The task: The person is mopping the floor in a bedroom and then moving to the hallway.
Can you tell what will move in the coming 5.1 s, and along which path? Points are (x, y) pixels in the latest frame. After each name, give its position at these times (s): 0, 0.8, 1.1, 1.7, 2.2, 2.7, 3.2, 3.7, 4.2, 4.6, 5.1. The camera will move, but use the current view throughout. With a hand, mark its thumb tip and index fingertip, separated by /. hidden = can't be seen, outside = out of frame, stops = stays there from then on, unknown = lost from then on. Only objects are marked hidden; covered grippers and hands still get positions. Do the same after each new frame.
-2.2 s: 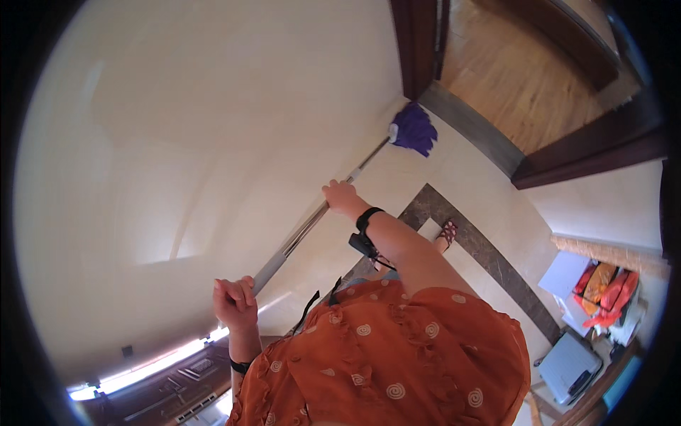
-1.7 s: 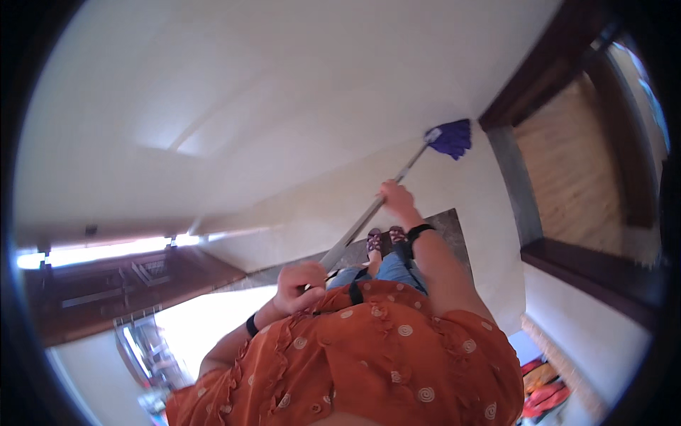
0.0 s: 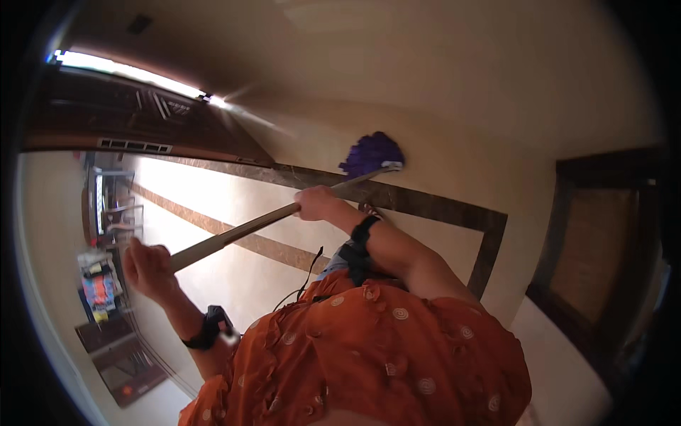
mop with purple head and metal handle: (340, 186) (464, 283) (330, 278) (276, 294) (411, 366) (369, 387) (233, 353) (266, 362) outside outside (216, 378)
left hand: (133, 235)/(147, 256) (348, 313)/(331, 312) (175, 351)/(184, 349) (136, 336)/(143, 336) (315, 354)/(315, 351) (256, 397)/(253, 395) (174, 404)/(179, 400) (156, 366)/(162, 369) outside outside (178, 413)/(179, 406)
right hand: (298, 211)/(302, 204) (428, 262)/(429, 260) (306, 261)/(306, 258) (248, 291)/(250, 283) (388, 336)/(393, 334) (347, 345)/(355, 347) (223, 323)/(226, 319) (240, 346)/(244, 341) (346, 399)/(352, 399) (312, 395)/(317, 396) (214, 343)/(215, 341)

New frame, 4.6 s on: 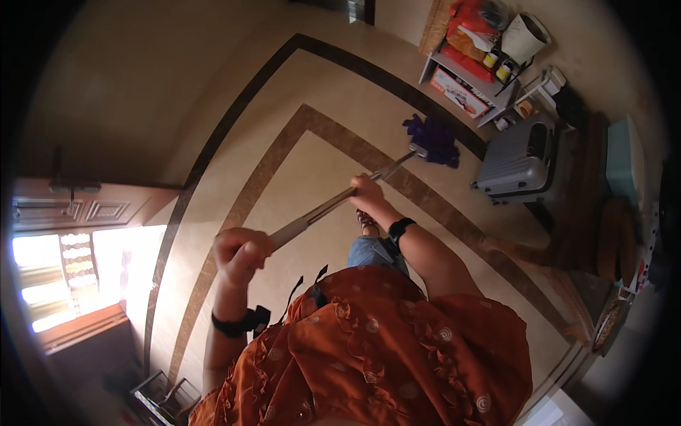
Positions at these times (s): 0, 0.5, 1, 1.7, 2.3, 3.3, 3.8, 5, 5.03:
mop with purple head and metal handle: (381, 174) (224, 297) (266, 323) (455, 337) (473, 367) (253, 279) (328, 335) (341, 415) (332, 415)
left hand: (250, 243)/(256, 256) (201, 417)/(210, 411) outside (360, 376)/(356, 380) (394, 408)/(409, 401) (234, 393)/(239, 392) (196, 419)/(209, 421) outside outside
right hand: (346, 189)/(353, 185) (229, 301)/(228, 298) (255, 348)/(254, 338) (409, 306)/(413, 302) (431, 336)/(431, 329) (251, 278)/(248, 277) (290, 353)/(293, 340) (305, 389)/(308, 388) (298, 391)/(301, 390)

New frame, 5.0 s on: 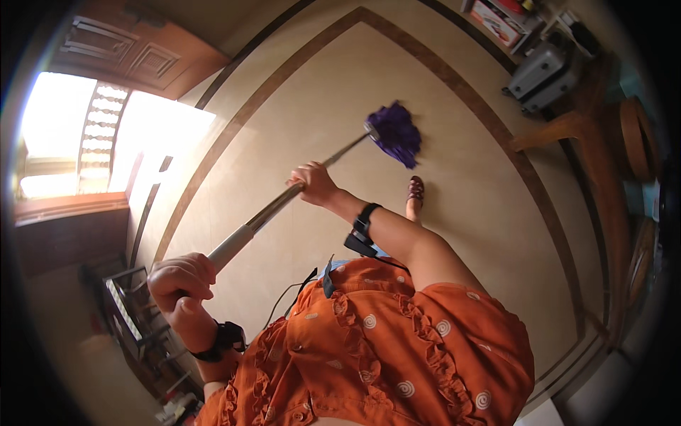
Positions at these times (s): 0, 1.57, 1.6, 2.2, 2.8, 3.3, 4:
mop with purple head and metal handle: (331, 161) (490, 295) (485, 296) (322, 355) (365, 366) (509, 318) (474, 386)
left hand: (191, 304)/(205, 291) (383, 330)/(370, 329) (374, 337)/(362, 336) outside outside (442, 371)/(435, 369) outside
right hand: (289, 179)/(293, 181) (437, 293)/(439, 286) (432, 295)/(433, 289) (315, 362)/(310, 357) (339, 386)/(340, 377) (475, 316)/(478, 312) (434, 391)/(434, 388)

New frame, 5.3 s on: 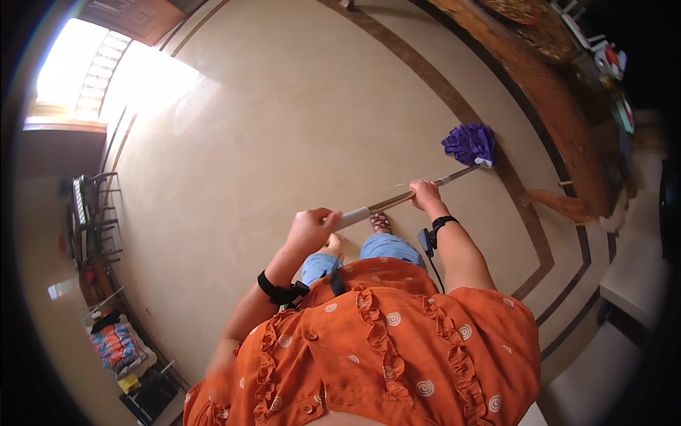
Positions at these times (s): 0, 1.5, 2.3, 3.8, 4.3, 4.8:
mop with purple head and metal handle: (441, 182) (449, 280) (525, 277) (492, 68) (336, 13) (340, 36)
left hand: (334, 210)/(330, 214) (310, 334)/(316, 337) (462, 306)/(452, 307) (467, 40)/(465, 40) (290, 45)/(288, 46) (268, 108)/(279, 112)
right hand: (412, 190)/(412, 190) (399, 283)/(395, 277) (482, 280)/(481, 271) (446, 92)/(450, 92) (325, 54)/(328, 50) (329, 65)/(334, 65)

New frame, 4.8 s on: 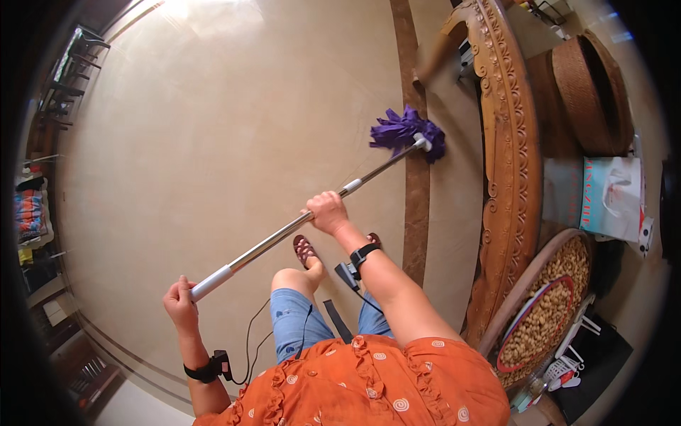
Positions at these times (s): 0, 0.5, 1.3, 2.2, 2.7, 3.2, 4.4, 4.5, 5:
mop with purple head and metal handle: (350, 187) (426, 143) (472, 223) (461, 173) (478, 199) (431, 324) (438, 246) (435, 279) (391, 388)
left hand: (183, 276)/(194, 285) (330, 193)/(328, 194) (412, 217)/(406, 213) (370, 195)/(366, 187) (319, 178)/(322, 191) (420, 319)/(414, 311) (344, 404)/(341, 397) (308, 416)/(305, 407) outside
right hand: (307, 207)/(313, 209) (403, 147)/(409, 153) (458, 215)/(461, 216) (441, 161)/(441, 171) (433, 186)/(433, 189) (421, 317)/(426, 317) (381, 210)/(378, 202) (377, 237)/(376, 229) (351, 355)/(361, 351)

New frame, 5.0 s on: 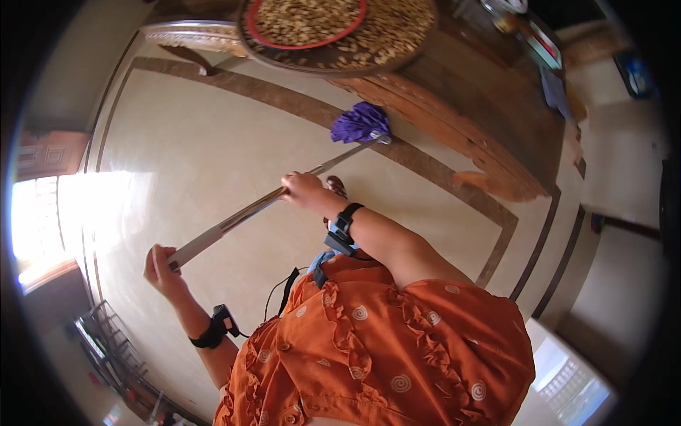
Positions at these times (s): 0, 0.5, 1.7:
mop with purple head and metal handle: (318, 170) (462, 265) (567, 295)
left hand: (154, 242)/(170, 250) (321, 314)/(317, 324) (598, 285)/(597, 281)
right hand: (282, 196)/(289, 186) (391, 254)/(398, 249) (543, 289)/(544, 294)

